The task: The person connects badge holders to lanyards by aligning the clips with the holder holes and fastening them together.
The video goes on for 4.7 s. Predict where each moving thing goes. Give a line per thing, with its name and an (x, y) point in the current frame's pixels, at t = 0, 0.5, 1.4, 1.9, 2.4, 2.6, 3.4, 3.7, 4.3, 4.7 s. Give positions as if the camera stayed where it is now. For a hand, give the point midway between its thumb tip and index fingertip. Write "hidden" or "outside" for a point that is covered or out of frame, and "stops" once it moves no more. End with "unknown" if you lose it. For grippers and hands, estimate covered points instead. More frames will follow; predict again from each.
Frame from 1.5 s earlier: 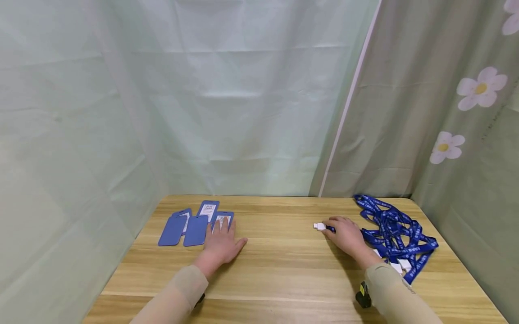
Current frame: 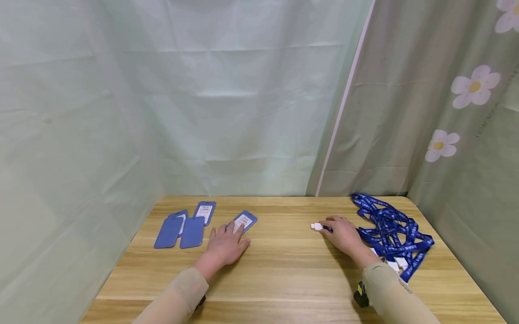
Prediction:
blue badge holder with card: (242, 223) (254, 225) (265, 226) (270, 228) (272, 228) hidden hidden hidden hidden hidden
left hand: (237, 233) (245, 234) (254, 234) (253, 229) (252, 228) unknown

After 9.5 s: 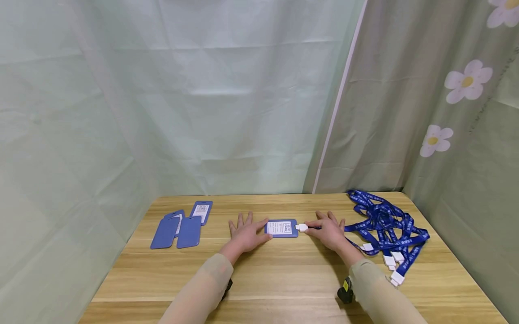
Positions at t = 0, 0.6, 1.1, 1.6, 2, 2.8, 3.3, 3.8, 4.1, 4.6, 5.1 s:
blue lanyard with white clip: hidden (354, 227) (354, 228) (354, 228) (354, 228) (348, 226) (347, 227) (322, 227) (322, 225) (328, 228) (334, 229)
blue badge holder with card: (281, 229) hidden hidden hidden (281, 229) (265, 225) (256, 223) stops

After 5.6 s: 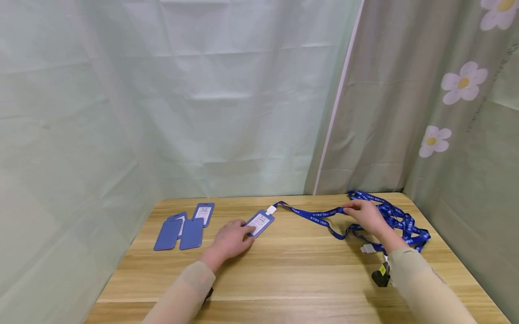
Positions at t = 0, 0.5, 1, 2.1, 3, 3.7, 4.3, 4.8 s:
blue lanyard with white clip: (327, 216) (329, 220) (329, 220) (329, 220) (322, 218) (309, 213) (313, 214) (314, 211)
blue badge holder with card: (259, 223) (262, 224) (262, 225) hidden (262, 224) (268, 227) (274, 226) (284, 226)
right hand: (335, 209) (350, 209) (363, 218) (372, 209) (343, 230) (305, 230) (309, 249) (295, 247)

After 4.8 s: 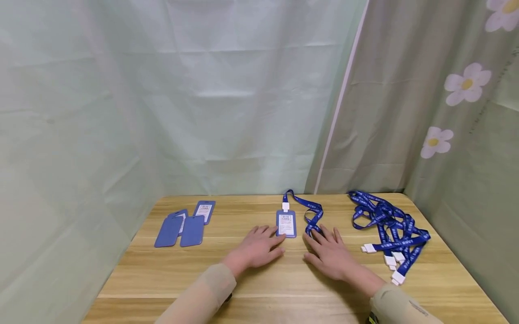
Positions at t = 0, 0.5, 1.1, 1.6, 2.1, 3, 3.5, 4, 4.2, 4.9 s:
blue lanyard with white clip: (315, 210) (320, 208) (334, 202) (333, 201) (335, 201) stops
blue badge holder with card: (285, 224) (295, 224) (311, 212) stops
blue lanyard with white clip: (406, 243) (406, 243) (406, 243) (406, 243) (406, 243) (406, 243) (419, 243) (419, 242) (421, 241) (410, 227)
right hand: (296, 245) (293, 244) (304, 228) (302, 225) (307, 224) (361, 239) (362, 249) (361, 249) (362, 249) (391, 203)

